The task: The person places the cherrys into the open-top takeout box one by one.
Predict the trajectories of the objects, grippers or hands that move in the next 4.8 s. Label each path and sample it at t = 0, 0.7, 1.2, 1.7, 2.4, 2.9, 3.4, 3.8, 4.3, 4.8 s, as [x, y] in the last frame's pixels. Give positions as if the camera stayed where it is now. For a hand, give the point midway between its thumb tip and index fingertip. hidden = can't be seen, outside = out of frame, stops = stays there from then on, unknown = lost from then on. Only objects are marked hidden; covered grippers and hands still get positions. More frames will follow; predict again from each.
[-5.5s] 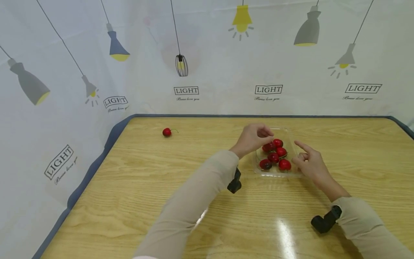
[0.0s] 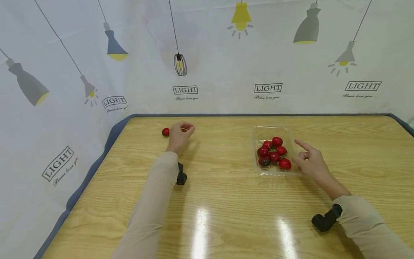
left hand: [196, 127] [182, 125] [174, 125] [173, 129] [174, 130] [175, 130] [177, 132] [178, 133] stops

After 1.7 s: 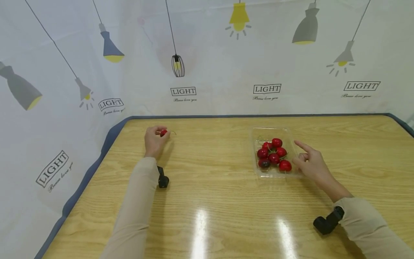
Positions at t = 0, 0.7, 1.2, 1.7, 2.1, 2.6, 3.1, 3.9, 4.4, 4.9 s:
red cherry with stem: [163, 133] [164, 133] [165, 133] [168, 135] [169, 136] [169, 137] [169, 138] [168, 138] [168, 139] [169, 141]
left hand: [171, 131] [172, 132] [174, 132] [176, 134] [176, 135] [178, 137] stops

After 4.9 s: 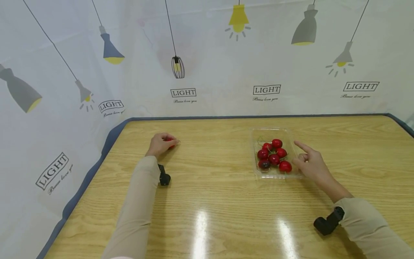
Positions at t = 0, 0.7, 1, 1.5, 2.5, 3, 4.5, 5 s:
red cherry with stem: [169, 142] [170, 145] [170, 146] [170, 146] [173, 146] [178, 147] [202, 149] [218, 154]
left hand: [179, 140] [178, 139] [178, 137] [177, 136] [176, 135] [182, 135] [205, 138] [218, 142]

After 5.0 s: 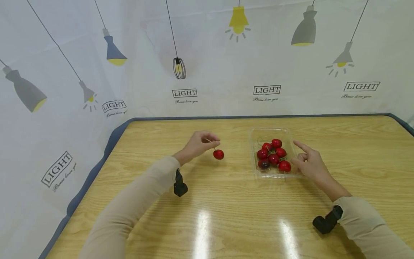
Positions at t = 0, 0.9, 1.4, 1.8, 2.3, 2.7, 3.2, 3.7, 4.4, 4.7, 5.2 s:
red cherry with stem: [219, 154] [241, 150] [253, 148] [257, 141] [262, 138] [265, 138] [266, 137] [266, 136] [266, 138] [263, 138] [263, 139]
left hand: [219, 142] [237, 138] [248, 135] [254, 130] [262, 127] [266, 127] [265, 126] [262, 126] [263, 128] stops

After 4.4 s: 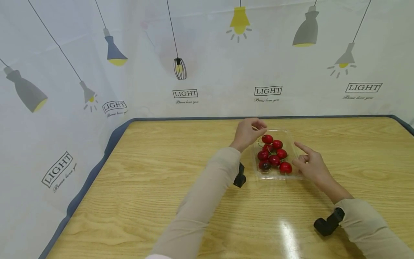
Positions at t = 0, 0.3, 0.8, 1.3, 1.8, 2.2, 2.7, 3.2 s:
red cherry with stem: [267, 139] [264, 139] [264, 140] [262, 141] [259, 143] stops
left hand: [263, 129] [263, 130] [264, 132] [263, 133] [262, 134] [261, 132] [260, 133] [256, 137]

